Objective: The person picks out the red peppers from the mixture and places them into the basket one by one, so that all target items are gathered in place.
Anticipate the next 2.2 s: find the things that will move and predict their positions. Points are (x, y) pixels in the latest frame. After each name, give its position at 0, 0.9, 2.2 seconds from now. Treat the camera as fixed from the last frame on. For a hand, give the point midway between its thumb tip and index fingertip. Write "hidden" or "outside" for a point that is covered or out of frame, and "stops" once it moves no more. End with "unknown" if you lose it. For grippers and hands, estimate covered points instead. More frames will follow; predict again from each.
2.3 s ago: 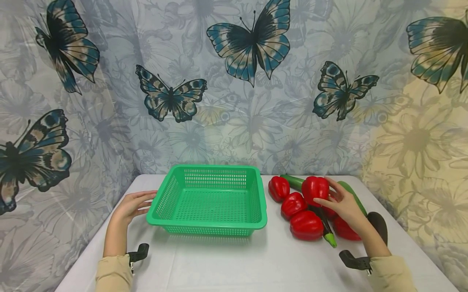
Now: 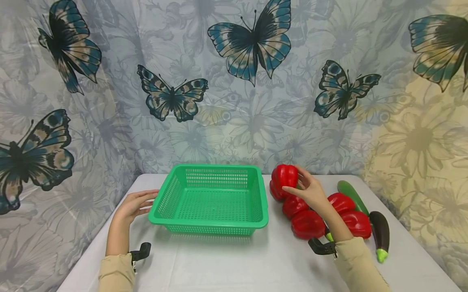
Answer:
red bell pepper: (284, 179) (270, 172) (253, 165)
right hand: (301, 176) (285, 170) (266, 161)

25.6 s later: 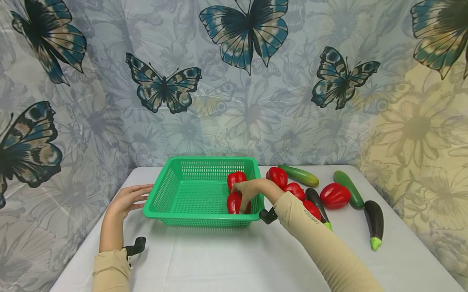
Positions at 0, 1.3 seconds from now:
right hand: (245, 205) (241, 194)

